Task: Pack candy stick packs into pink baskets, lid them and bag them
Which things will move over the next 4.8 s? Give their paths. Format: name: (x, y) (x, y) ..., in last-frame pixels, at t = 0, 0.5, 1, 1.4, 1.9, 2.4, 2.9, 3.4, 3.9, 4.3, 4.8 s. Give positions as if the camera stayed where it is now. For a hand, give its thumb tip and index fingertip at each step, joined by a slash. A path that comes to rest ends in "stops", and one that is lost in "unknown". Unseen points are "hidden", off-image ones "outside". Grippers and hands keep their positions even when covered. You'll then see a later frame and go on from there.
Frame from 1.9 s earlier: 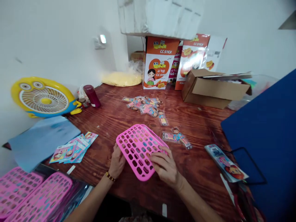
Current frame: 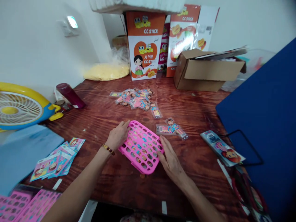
pink perforated lid: (141, 147) (140, 150) (142, 160) (143, 159) (142, 159) (143, 159) (143, 159) (140, 161) (140, 163) (139, 176) (137, 179)
pink basket of candy packs: (141, 150) (140, 154) (142, 162) (143, 162) (141, 164) (142, 164) (143, 164) (140, 164) (141, 166) (140, 177) (139, 181)
left hand: (130, 128)/(130, 122) (128, 132)/(130, 125) (127, 135)/(125, 140) (124, 138)/(127, 134) (131, 152)/(136, 143) (132, 153)/(135, 143) (136, 162)/(136, 146) (145, 162)/(143, 144) (144, 164)/(145, 145) (136, 159)/(143, 145) (140, 162)/(144, 146)
right hand: (159, 151)/(160, 136) (164, 147)/(159, 137) (165, 150)/(158, 140) (164, 146)/(157, 139) (161, 153)/(153, 149) (154, 189)/(147, 175) (158, 175)/(147, 174) (144, 193)/(140, 183) (152, 162)/(155, 145) (149, 194)/(152, 179) (133, 130)/(133, 137)

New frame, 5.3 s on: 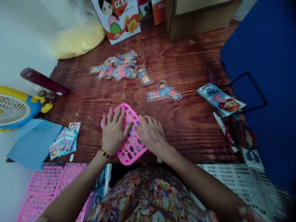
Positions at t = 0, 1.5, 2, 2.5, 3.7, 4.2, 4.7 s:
pink perforated lid: (125, 134) (146, 127) (144, 129) (135, 124) (138, 128) stops
pink basket of candy packs: (126, 136) (146, 132) (144, 132) (134, 128) (138, 131) stops
clear plastic bag: hidden hidden hidden (7, 134) (93, 110) (103, 99) (100, 90)
left hand: (130, 123)/(125, 109) (36, 153)/(36, 153) (40, 152)/(43, 154) (9, 142)/(15, 143) (100, 103)/(102, 101) (86, 91)/(90, 94) (80, 92)/(85, 86)
right hand: (133, 122)/(136, 113) (136, 140)/(123, 129) (124, 137)/(114, 128) (117, 134)/(106, 128) (108, 101)/(114, 99) (123, 101)/(126, 102) (122, 87)/(128, 91)

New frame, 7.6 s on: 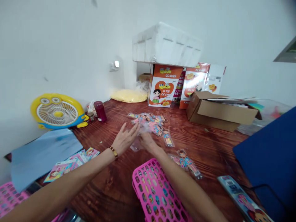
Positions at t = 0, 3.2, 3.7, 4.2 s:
clear plastic bag: (140, 134) (151, 157) stops
left hand: (130, 133)/(141, 125) (140, 187)/(141, 185) (141, 173)/(143, 174) (141, 168)/(141, 171)

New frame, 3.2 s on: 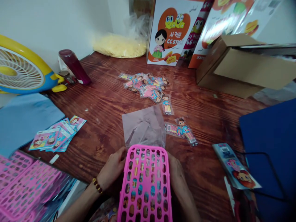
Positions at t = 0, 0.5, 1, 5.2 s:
pink perforated lid: (146, 184) (146, 184) (146, 184) (140, 188)
pink basket of candy packs: (146, 187) (146, 187) (146, 187) (139, 191)
clear plastic bag: (144, 128) (144, 128) (144, 127) (139, 139)
left hand: (130, 157)/(132, 155) (130, 147)/(133, 146) (131, 142)/(131, 144) (123, 176)/(124, 168)

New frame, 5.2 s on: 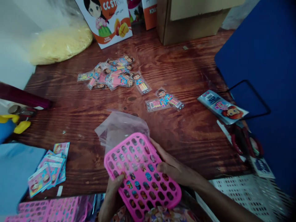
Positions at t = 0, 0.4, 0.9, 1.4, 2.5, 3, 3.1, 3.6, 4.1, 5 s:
pink perforated lid: (141, 175) (144, 172) (138, 157) (136, 158) (126, 148) (128, 147) (129, 148) (131, 152) (133, 144) (136, 128)
pink basket of candy packs: (141, 177) (144, 175) (139, 161) (137, 162) (127, 152) (130, 151) (130, 151) (132, 156) (134, 148) (134, 134)
clear plastic bag: (123, 133) (128, 125) (125, 123) (119, 122) (111, 124) (114, 123) (116, 122) (121, 124) (120, 119) (112, 116)
right hand: (157, 159)/(151, 136) (165, 181)/(159, 151) (151, 159)/(148, 142) (157, 186)/(150, 142) (134, 149)/(136, 147) (152, 136)/(154, 139) (156, 141)/(157, 145) (163, 170)/(162, 153) (154, 163)/(151, 143) (154, 143)/(154, 123)

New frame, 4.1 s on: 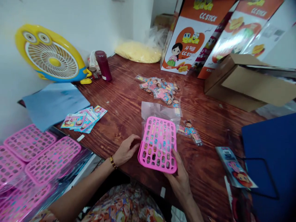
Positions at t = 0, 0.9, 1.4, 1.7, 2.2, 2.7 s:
pink perforated lid: (158, 143) (168, 133) (175, 129) (172, 129) (158, 127) (159, 125)
pink basket of candy packs: (157, 146) (163, 137) (168, 132) (167, 132) (158, 130) (159, 128)
clear plastic bag: (161, 120) (158, 115) (161, 112) (161, 111) (158, 113) (161, 113)
left hand: (140, 143)/(142, 141) (149, 137)/(147, 134) (149, 131)/(152, 131) (152, 125)/(152, 129) (139, 139)/(141, 140) (149, 140)/(143, 124)
right hand: (165, 168)/(173, 151) (178, 152)/(183, 139) (181, 147)/(188, 135) (179, 148)/(187, 137) (164, 147)/(177, 138) (168, 146)/(171, 137)

